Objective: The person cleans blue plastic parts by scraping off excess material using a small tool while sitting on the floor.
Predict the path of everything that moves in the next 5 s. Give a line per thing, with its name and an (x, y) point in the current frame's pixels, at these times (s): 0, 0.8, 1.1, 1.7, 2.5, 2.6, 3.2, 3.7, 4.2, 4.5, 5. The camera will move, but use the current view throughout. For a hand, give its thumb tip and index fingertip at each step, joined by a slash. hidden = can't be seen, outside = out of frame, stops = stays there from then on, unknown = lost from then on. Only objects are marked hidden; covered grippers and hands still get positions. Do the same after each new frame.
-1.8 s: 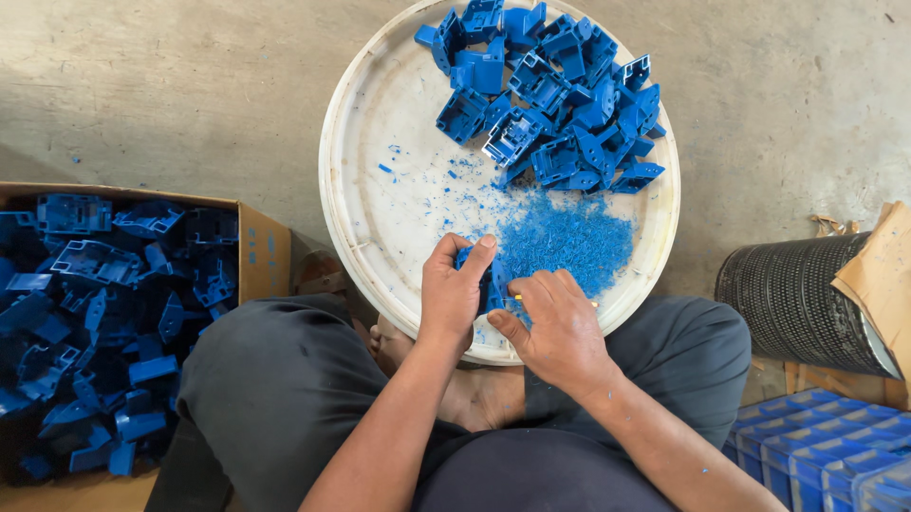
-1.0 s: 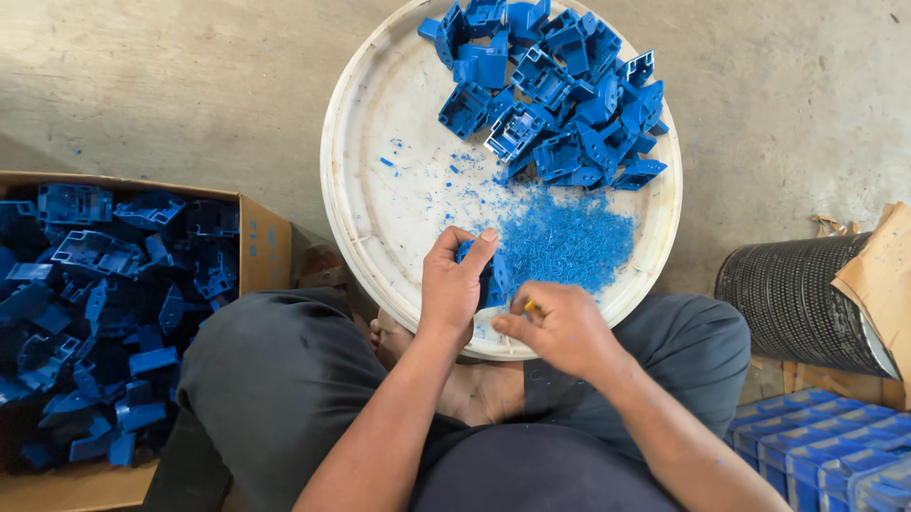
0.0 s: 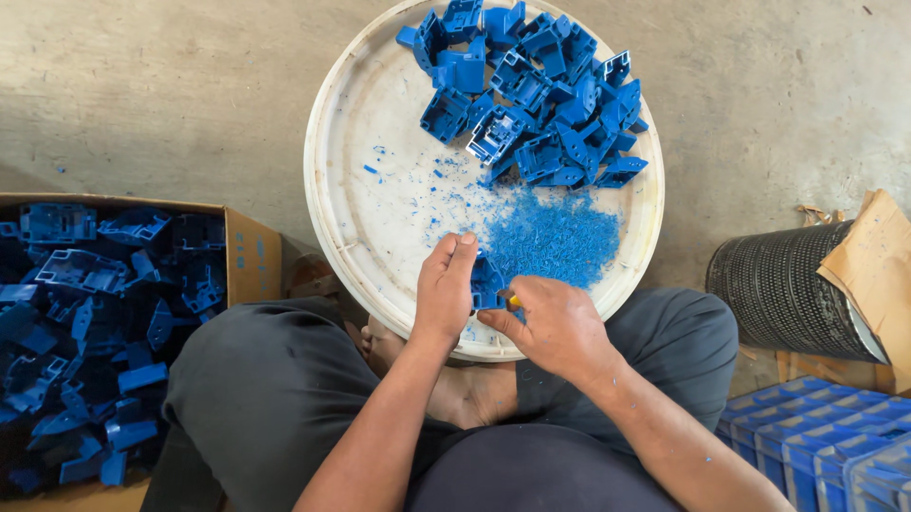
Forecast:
yellow utility knife: (515, 302) (523, 301) (531, 285) (515, 282) (508, 297) (508, 300) (498, 313) (532, 288) stops
left hand: (469, 238)/(478, 261) (466, 243)/(475, 244) (486, 246)/(473, 247) (482, 254)/(483, 256) (481, 256)/(479, 259) (481, 257)/(478, 258) (477, 253)/(475, 259) (469, 248)/(483, 255) (479, 250)/(480, 279) stops
right hand: (479, 320)/(512, 304) (488, 320)/(510, 306) (510, 293)/(511, 291) (476, 337)/(503, 281) (471, 328)/(512, 308) (471, 327)/(515, 311) (469, 325)/(514, 327) (508, 296)/(511, 292) (486, 312)/(521, 291) stops

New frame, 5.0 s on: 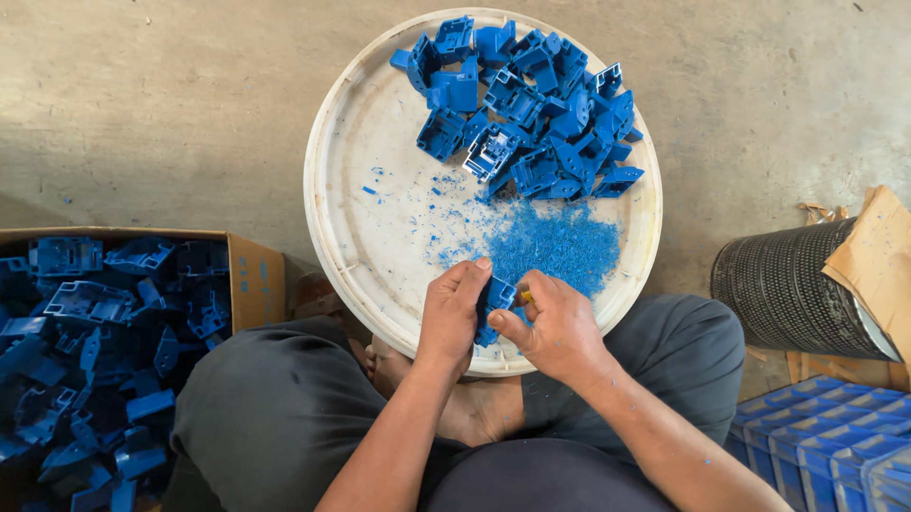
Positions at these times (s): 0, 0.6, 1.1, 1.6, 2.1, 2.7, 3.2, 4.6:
blue plastic housing: (492, 304) (493, 304) (495, 308) (491, 308) (491, 297) (493, 299) (478, 295) (474, 302)
right hand: (487, 324)/(524, 303) (485, 322)/(525, 303) (487, 324)/(528, 309) (492, 316)/(526, 325) (486, 318)/(522, 300) (491, 320)/(523, 312) (483, 320)/(509, 312) (478, 345)/(508, 303)

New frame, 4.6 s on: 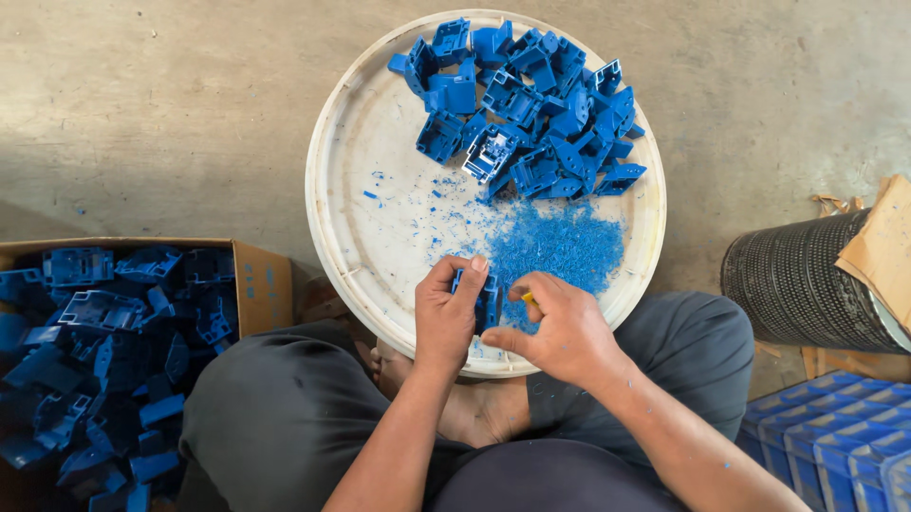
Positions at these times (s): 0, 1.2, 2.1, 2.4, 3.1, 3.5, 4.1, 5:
yellow utility knife: (527, 297) (504, 300) (502, 305) (502, 296) (500, 310) (499, 316) (519, 307) (510, 313)
left hand: (480, 263)/(484, 279) (484, 263)/(484, 287) (478, 258)/(477, 284) (480, 258)/(478, 284) (475, 257)/(475, 284) (467, 254)/(469, 281) (444, 257)/(455, 270) (447, 259)/(460, 271)
right hand: (487, 343)/(517, 300) (476, 344)/(514, 312) (472, 342)/(506, 313) (472, 357)/(503, 300) (470, 349)/(510, 318) (469, 346)/(512, 323) (479, 327)/(511, 314) (482, 312)/(511, 326)

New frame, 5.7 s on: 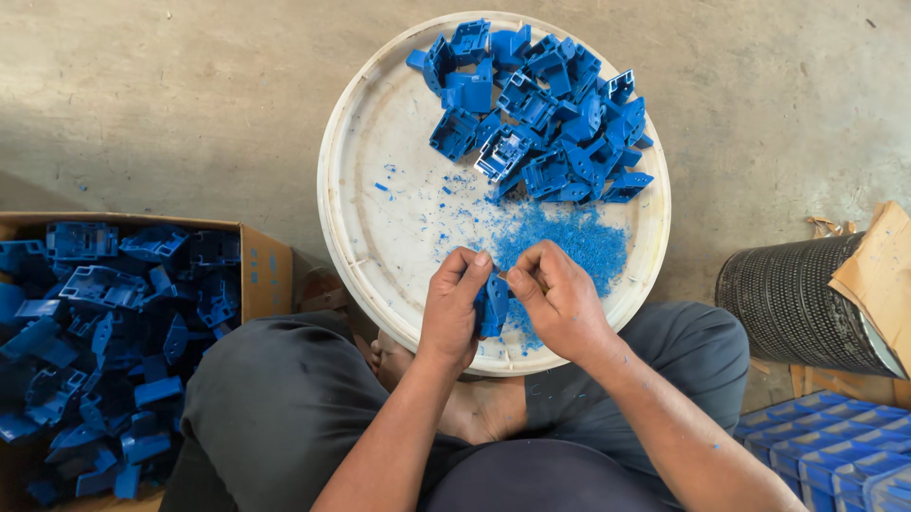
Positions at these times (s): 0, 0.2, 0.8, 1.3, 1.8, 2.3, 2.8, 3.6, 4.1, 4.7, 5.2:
blue plastic housing: (490, 303) (488, 301) (484, 288) (482, 286) (479, 283) (485, 285) (490, 303) (483, 304) (484, 316) (522, 307) (522, 303)
yellow utility knife: (510, 276) (506, 291) (522, 300) (519, 299) (514, 301) (552, 293) (551, 308) (531, 334) (524, 332) (559, 306) (553, 346)
left hand: (481, 255)/(484, 276) (480, 255)/(481, 274) (476, 251)/(472, 261) (480, 250)/(474, 265) (484, 251)/(474, 270) (493, 254)/(477, 277) (499, 260)/(487, 277) (484, 258)/(477, 279) (492, 279)/(483, 299) (504, 282)/(506, 275) (495, 281)/(514, 288)
right hand: (510, 274)/(524, 275) (510, 289)/(521, 288) (484, 331)/(509, 295) (484, 324)/(510, 297) (486, 323)/(508, 298) (487, 334)/(513, 298) (489, 344)/(526, 328) (492, 344)/(516, 323) (508, 342)/(501, 339) (536, 304)/(542, 297) (539, 307)/(534, 296)

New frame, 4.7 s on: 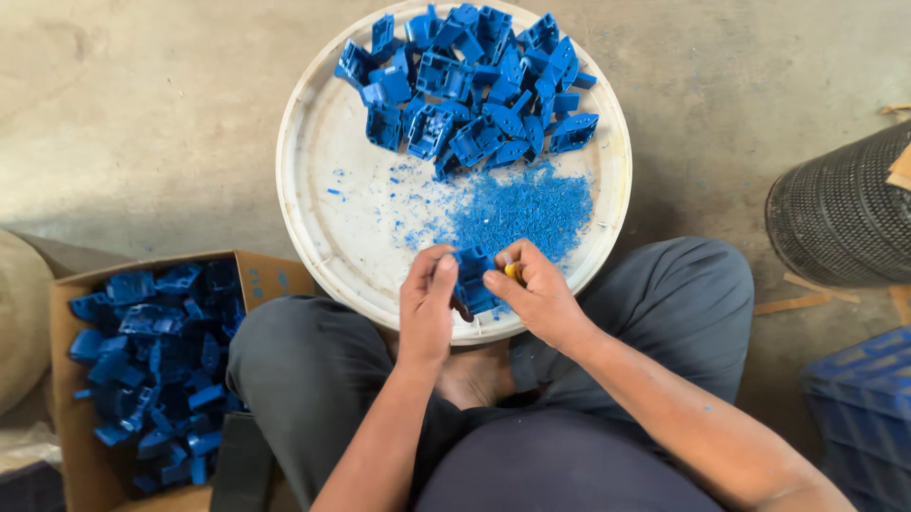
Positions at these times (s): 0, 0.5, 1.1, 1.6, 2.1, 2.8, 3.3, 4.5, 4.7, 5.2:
blue plastic housing: (474, 280) (470, 276) (409, 253) (430, 260) (421, 256) (416, 255) (419, 255) (422, 252) (412, 261) (423, 272)
yellow utility knife: (512, 272) (512, 311) (529, 334) (468, 284) (452, 282) (446, 277) (451, 270) (465, 265) (460, 277) (452, 292)
left hand: (446, 260)/(456, 254) (433, 261)/(460, 264) (408, 232)/(404, 237) (423, 236)/(418, 236) (410, 233)/(404, 235) (401, 232)/(398, 238) (404, 234)/(399, 241) (409, 227)/(410, 222) (406, 228)/(405, 238) (417, 244)/(410, 255)
right hand: (486, 275)/(496, 267) (487, 276)/(487, 267) (517, 315)/(496, 304) (470, 293)/(464, 285) (461, 299)/(449, 290) (463, 300)/(450, 267) (467, 292)/(455, 265) (466, 283)/(454, 267) (469, 296)/(462, 276) (460, 309)/(462, 303)

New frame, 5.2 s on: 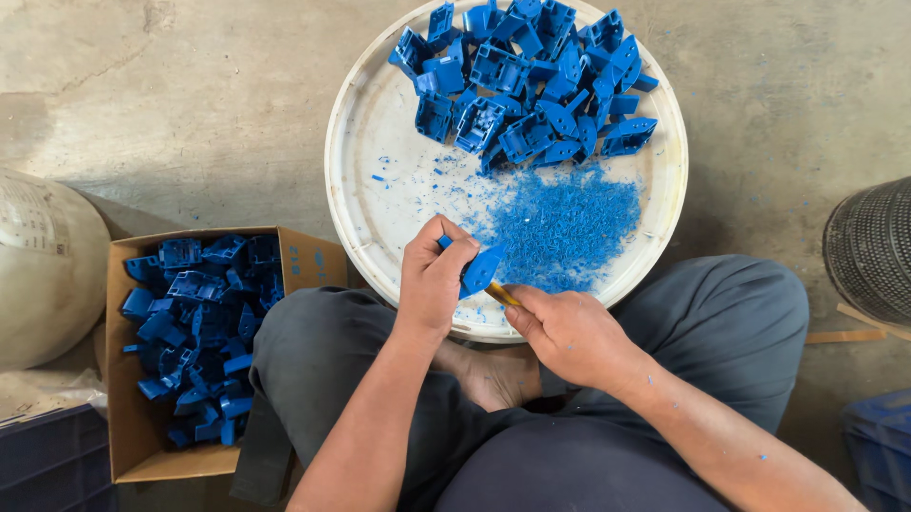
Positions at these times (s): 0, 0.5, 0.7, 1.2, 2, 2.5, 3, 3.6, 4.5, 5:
blue plastic housing: (475, 270) (474, 271) (474, 273) (472, 272) (472, 271) (467, 264) (500, 260) (499, 294) stops
yellow utility knife: (503, 294) (506, 297) (502, 303) (505, 299) (509, 300) (518, 290) (548, 237) (541, 307) (527, 313) (528, 312)
left hand: (472, 241)/(464, 252) (468, 247)/(462, 254) (468, 248)/(461, 254) (463, 248)/(454, 255) (466, 247)/(456, 256) (460, 241)/(457, 247) (525, 282)/(500, 234) (523, 340)/(517, 277) (532, 339)/(525, 288) (532, 334)/(520, 286)
right hand: (509, 312)/(511, 306) (512, 316)/(508, 298) (507, 319)/(506, 315) (508, 319)/(504, 309) (516, 319)/(505, 298) (523, 308)/(519, 294) (544, 259)/(542, 253) (552, 318)/(543, 297) (543, 325)/(537, 300) (541, 325)/(536, 298)

